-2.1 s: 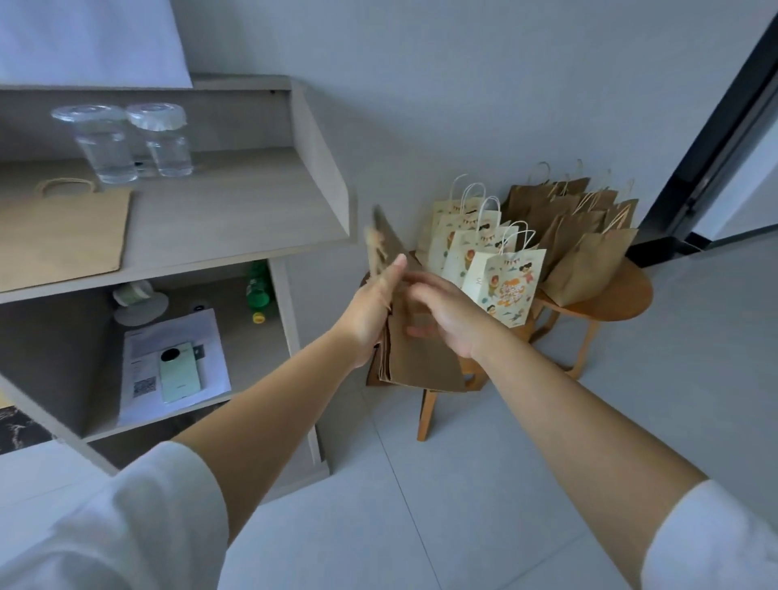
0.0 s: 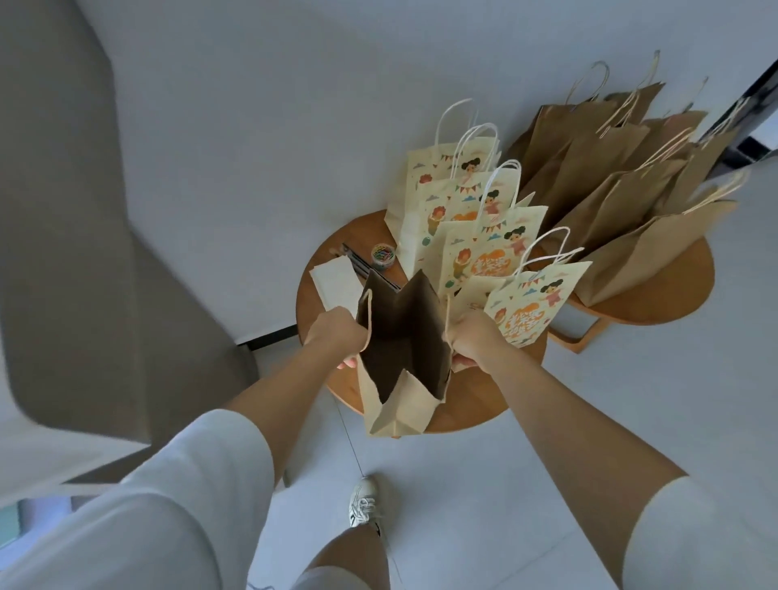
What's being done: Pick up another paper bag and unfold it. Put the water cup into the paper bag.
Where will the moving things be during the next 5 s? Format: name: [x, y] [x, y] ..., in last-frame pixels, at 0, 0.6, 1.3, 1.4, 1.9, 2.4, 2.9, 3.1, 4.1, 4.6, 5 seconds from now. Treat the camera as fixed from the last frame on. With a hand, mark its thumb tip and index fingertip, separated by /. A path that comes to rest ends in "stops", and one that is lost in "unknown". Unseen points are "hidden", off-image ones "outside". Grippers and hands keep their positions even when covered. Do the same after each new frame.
brown paper bag: [404, 359] [396, 407] [324, 440] [324, 440] [324, 440] [324, 440] [324, 440] [324, 440] [400, 354] [379, 340] [387, 336]
lidded water cup with crinkled seal: outside outside outside outside outside outside outside outside [473, 230] [423, 299] [394, 331]
left hand: [355, 331]/[355, 346] [343, 349]/[328, 329] outside outside outside outside outside outside/[220, 572] [401, 391]/[367, 320] [383, 349]/[345, 300] [379, 339]/[362, 287]
right hand: [449, 333]/[447, 337] [407, 355]/[402, 313] outside outside outside outside unknown

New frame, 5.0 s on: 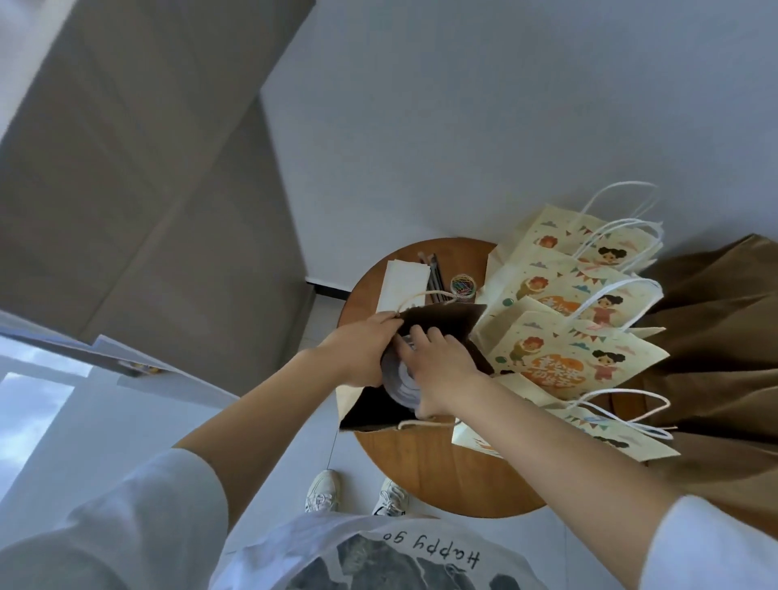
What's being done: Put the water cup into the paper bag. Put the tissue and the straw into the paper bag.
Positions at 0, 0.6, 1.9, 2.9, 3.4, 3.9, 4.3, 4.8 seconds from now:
brown paper bag: [401, 369] [418, 372] [403, 376] [403, 376] [403, 376] [403, 376] [402, 371] [398, 379]
white tissue: [404, 285] [404, 285] [407, 287] [408, 281] [416, 226] [467, 234] [486, 333] [381, 369]
wrapped black straw: hidden hidden hidden [438, 284] [422, 243] [477, 243] [507, 329] [395, 358]
left hand: [385, 369]/[404, 310] [364, 355]/[383, 295] [397, 289]/[387, 287] [401, 284]/[398, 284] [430, 234]/[424, 242] [471, 246]/[479, 237] [374, 360]/[378, 368] [393, 416]/[343, 336]
right hand: [410, 400]/[390, 323] [399, 409]/[402, 339] [436, 308]/[441, 311] [432, 308]/[433, 308] [417, 269]/[427, 265] [467, 221]/[479, 210] [494, 312]/[497, 316] [375, 358]/[410, 357]

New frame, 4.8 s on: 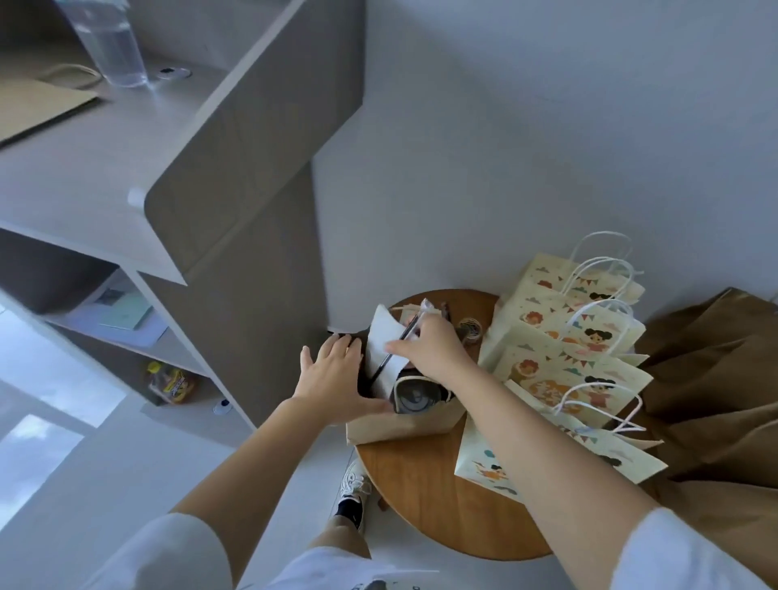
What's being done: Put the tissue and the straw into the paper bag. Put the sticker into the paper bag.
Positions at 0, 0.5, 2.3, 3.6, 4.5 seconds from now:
left hand: [395, 401]/[358, 335] [368, 389]/[342, 315] [434, 313]/[435, 325] [397, 312]/[409, 282] [419, 340]/[422, 336]
right hand: [383, 344]/[411, 342] [474, 357]/[468, 317] [468, 324]/[468, 317] [467, 316]/[461, 322] [446, 343]/[436, 342]

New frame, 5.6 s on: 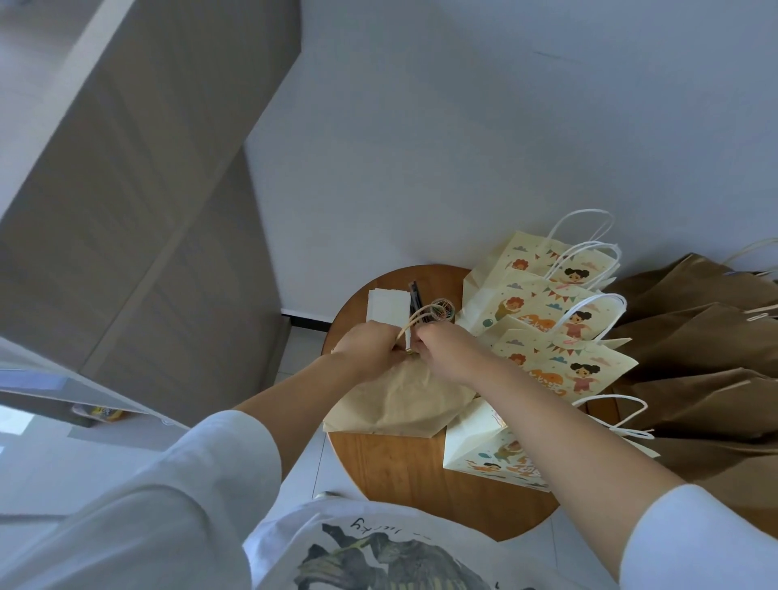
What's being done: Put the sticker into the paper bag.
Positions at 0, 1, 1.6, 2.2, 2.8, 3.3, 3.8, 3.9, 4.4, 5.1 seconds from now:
brown paper bag: [395, 392] [385, 392] [389, 468] outside outside outside outside outside outside outside
yellow paper clip: hidden hidden [410, 458] outside outside outside outside outside hidden hidden
left hand: [406, 348]/[397, 353] [365, 357]/[349, 368] [377, 454]/[367, 450] outside outside outside outside outside outside outside
right hand: [423, 342]/[416, 347] [431, 371]/[443, 346] [473, 469]/[493, 486] outside outside outside outside outside outside outside

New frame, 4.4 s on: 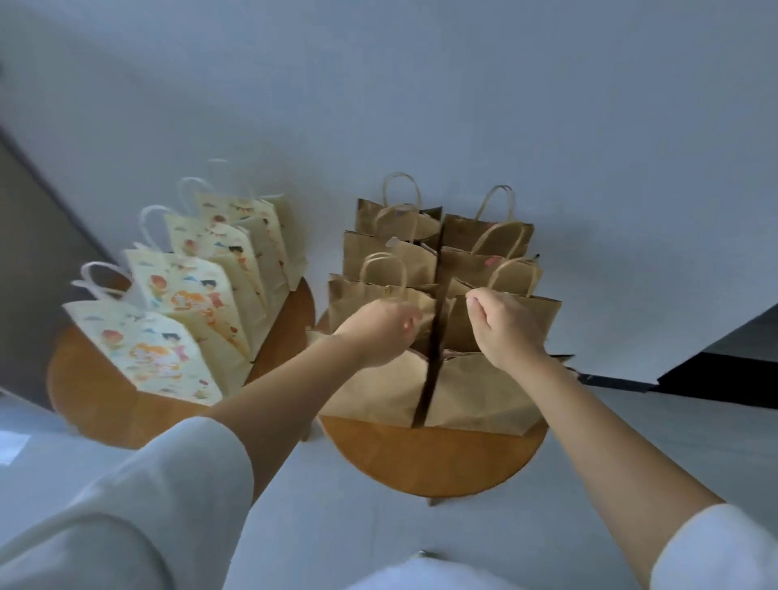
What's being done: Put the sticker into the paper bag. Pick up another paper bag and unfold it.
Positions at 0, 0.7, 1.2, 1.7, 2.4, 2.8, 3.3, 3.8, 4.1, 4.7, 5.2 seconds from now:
left hand: [417, 319]/[422, 316] outside outside outside outside outside outside outside outside outside outside
right hand: [473, 294]/[466, 300] outside outside outside outside outside outside outside outside outside outside

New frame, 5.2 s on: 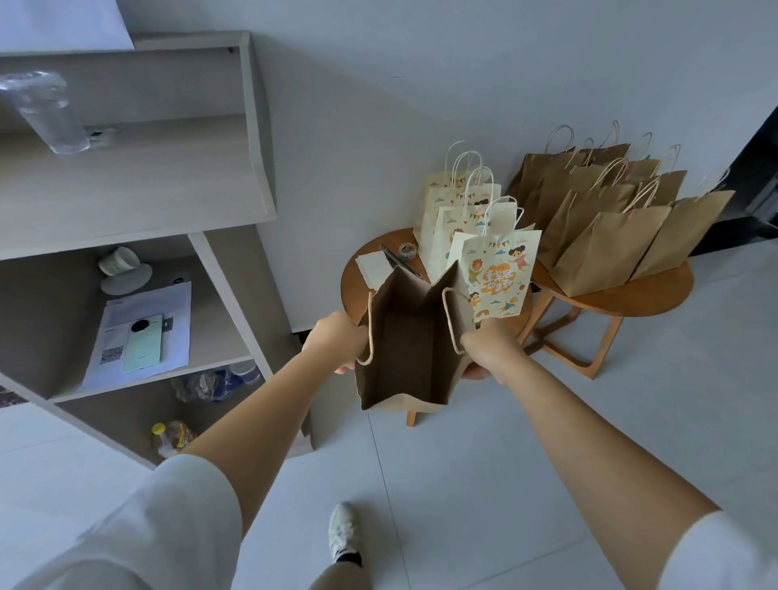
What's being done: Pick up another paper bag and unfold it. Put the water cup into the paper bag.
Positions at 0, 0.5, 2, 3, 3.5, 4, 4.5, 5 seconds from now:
brown paper bag: [411, 341] [412, 286] hidden [396, 318] [396, 318] [396, 318] [403, 283] [412, 295]
lidded clear water cup: [49, 112] [49, 112] [49, 112] [72, 127] [164, 197] [374, 260] [425, 239] [418, 195]
left hand: [357, 332]/[359, 346] [374, 267]/[379, 278] [64, 154]/[41, 157] [87, 124]/[54, 119] [191, 206]/[165, 176] [375, 289]/[375, 257] [402, 271]/[390, 287] [379, 273]/[388, 263]
right hand: [469, 339]/[469, 331] [439, 270]/[440, 276] [85, 120]/[94, 97] [52, 107]/[74, 83] [120, 182]/[147, 125] [358, 265]/[365, 208] [417, 249]/[423, 204] [419, 203]/[411, 160]

